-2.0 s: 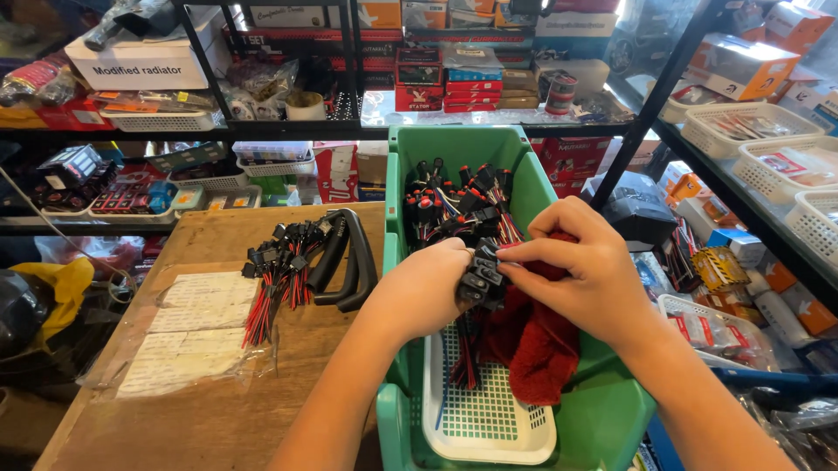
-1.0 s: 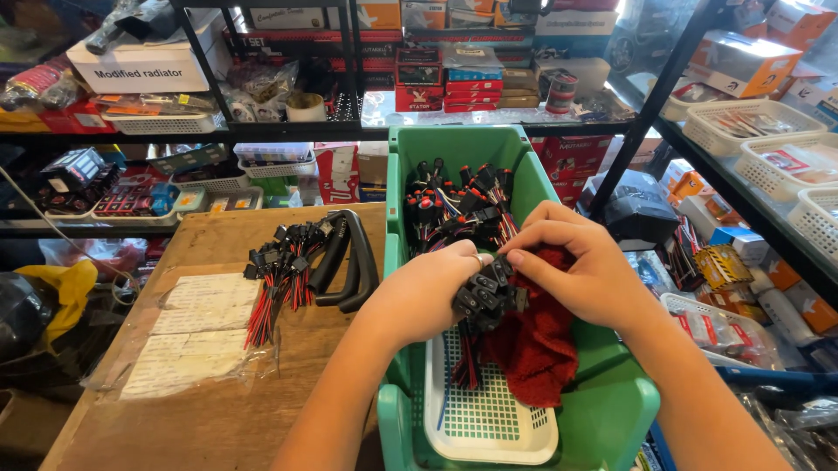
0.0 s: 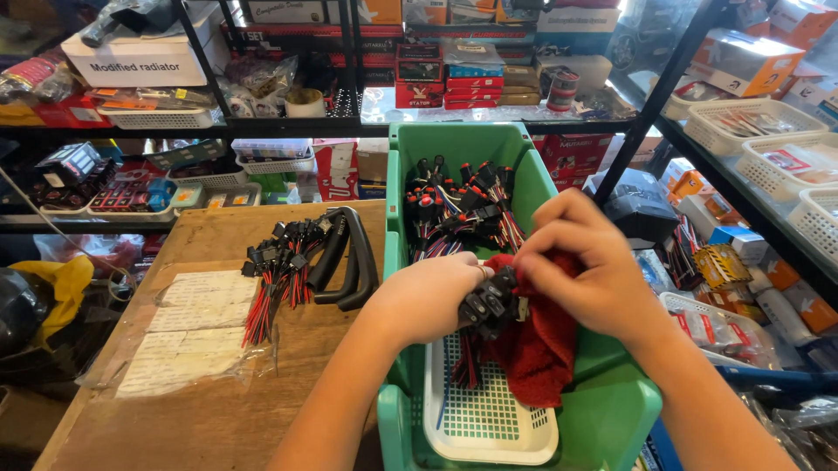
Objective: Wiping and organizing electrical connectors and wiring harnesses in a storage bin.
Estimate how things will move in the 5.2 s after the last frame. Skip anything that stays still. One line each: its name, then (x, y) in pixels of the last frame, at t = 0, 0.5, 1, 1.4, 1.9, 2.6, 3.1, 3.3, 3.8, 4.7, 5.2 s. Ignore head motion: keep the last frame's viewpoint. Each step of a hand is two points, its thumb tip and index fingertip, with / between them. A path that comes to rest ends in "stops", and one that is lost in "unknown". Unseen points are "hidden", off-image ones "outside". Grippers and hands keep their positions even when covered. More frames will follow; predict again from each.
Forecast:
red cloth: (537, 338) (533, 349) (537, 342) (530, 352) (527, 346) (517, 320) (522, 326) (517, 325) (518, 324) (524, 302) (504, 331)
bundle of black connectors with red and black wires: (487, 301) (480, 309) (489, 299) (476, 313) (477, 288) (474, 252) (478, 247) (478, 245) (473, 244) (473, 235) (468, 247)
left hand: (474, 320)/(477, 296) (474, 317)/(475, 300) (474, 316)/(474, 295) (476, 322)/(473, 303) (464, 295)/(463, 294) (459, 278)/(463, 245) (454, 270)/(459, 238) (448, 264)/(456, 225) (450, 266)/(453, 225) (458, 264)/(464, 227) (488, 265)/(488, 247)
right hand: (521, 261)/(520, 260) (498, 296)/(487, 290) (514, 284)/(500, 258) (487, 307)/(481, 295) (499, 287)/(484, 271) (506, 261)/(507, 264) (490, 258)/(492, 258) (488, 261)/(487, 259) (500, 247)/(500, 256) (537, 217)/(537, 199) (505, 273)/(485, 202)

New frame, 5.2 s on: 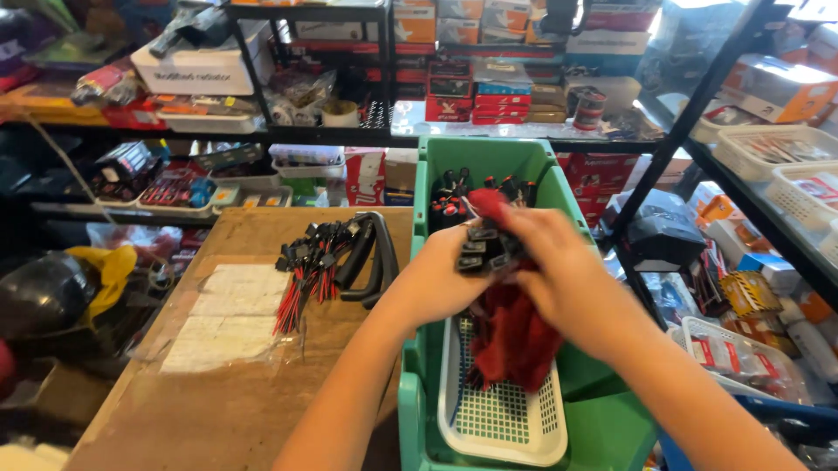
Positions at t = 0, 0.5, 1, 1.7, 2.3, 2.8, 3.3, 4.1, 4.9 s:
red cloth: (513, 327) (532, 336) (547, 287) (604, 333) (570, 330) (558, 300) (455, 284) (501, 330) (518, 308)
bundle of black connectors with red and black wires: (484, 250) (291, 220) (306, 256) (310, 263) stops
bundle of black connectors with red and black wires: (474, 347) (474, 347) (474, 347) (484, 333) (491, 304) (480, 270) (493, 341) (467, 308) (486, 271)
left hand: (502, 267)/(503, 251) (323, 214)/(302, 219) (338, 277)/(292, 255) (472, 312)/(447, 324) (477, 303)/(476, 295) (490, 278)/(469, 257) (502, 295)/(500, 256) (485, 323)/(481, 295) (499, 295)/(482, 273)
right hand: (517, 275)/(502, 211) (511, 251)/(517, 257) (580, 193)/(565, 216) (647, 197)/(608, 275) (564, 212)/(515, 260) (586, 233)/(597, 207) (459, 302)/(446, 249) (517, 291)/(496, 265) (551, 227)/(519, 224)

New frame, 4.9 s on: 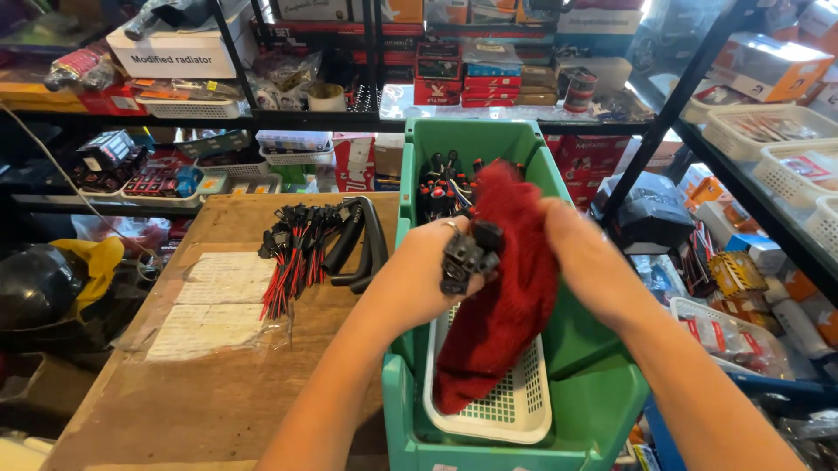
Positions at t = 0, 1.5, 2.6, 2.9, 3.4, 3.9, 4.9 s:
red cloth: (504, 294) (510, 338) (515, 337) (499, 296) (541, 294) (520, 309) (493, 278)
bundle of black connectors with red and black wires: (469, 256) (480, 259) (478, 267) (472, 280) (498, 288) (491, 286) (470, 280)
left hand: (484, 281)/(467, 259) (499, 279)/(486, 289) (497, 301)/(482, 292) (489, 306)/(478, 309) (500, 320)/(456, 309) (490, 311)/(466, 304) (478, 298)/(470, 280)
right hand: (536, 211)/(505, 209) (508, 238)/(501, 263) (521, 224)/(510, 266) (491, 286)/(477, 254) (589, 211)/(573, 228) (505, 269)/(533, 273) (510, 286)/(485, 238)

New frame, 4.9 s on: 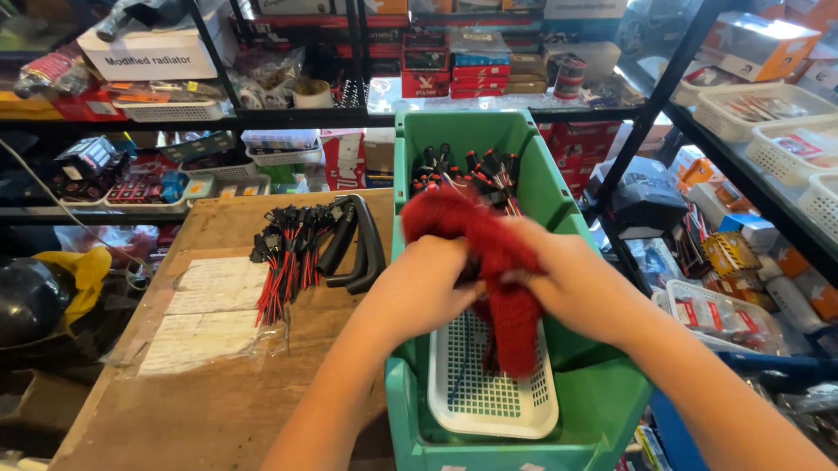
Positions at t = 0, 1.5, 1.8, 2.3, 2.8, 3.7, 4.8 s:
red cloth: (495, 268) (544, 332) (542, 325) (543, 329) (540, 323) (541, 322) (529, 334)
bundle of black connectors with red and black wires: (471, 272) (472, 242) (474, 263) (477, 248) (474, 255) (479, 269) (470, 276)
left hand: (480, 290)/(471, 272) (477, 263)/(463, 256) (456, 271)/(463, 263) (459, 262)/(462, 229) (451, 266)/(468, 236) (453, 277)/(472, 252) (463, 286)/(458, 276)
right hand: (512, 276)/(484, 227) (512, 262)/(502, 258) (518, 247)/(503, 248) (513, 264)/(511, 277) (519, 250)/(516, 250) (527, 241)/(518, 235) (499, 282)/(488, 278)

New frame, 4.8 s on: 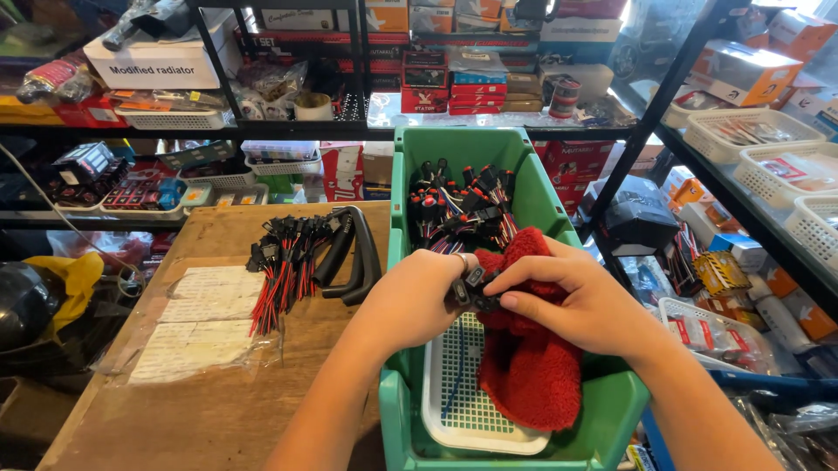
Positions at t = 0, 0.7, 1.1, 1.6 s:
left hand: (466, 300)/(461, 290) (467, 305)/(459, 299) (470, 308)/(460, 302) (471, 315)/(459, 310)

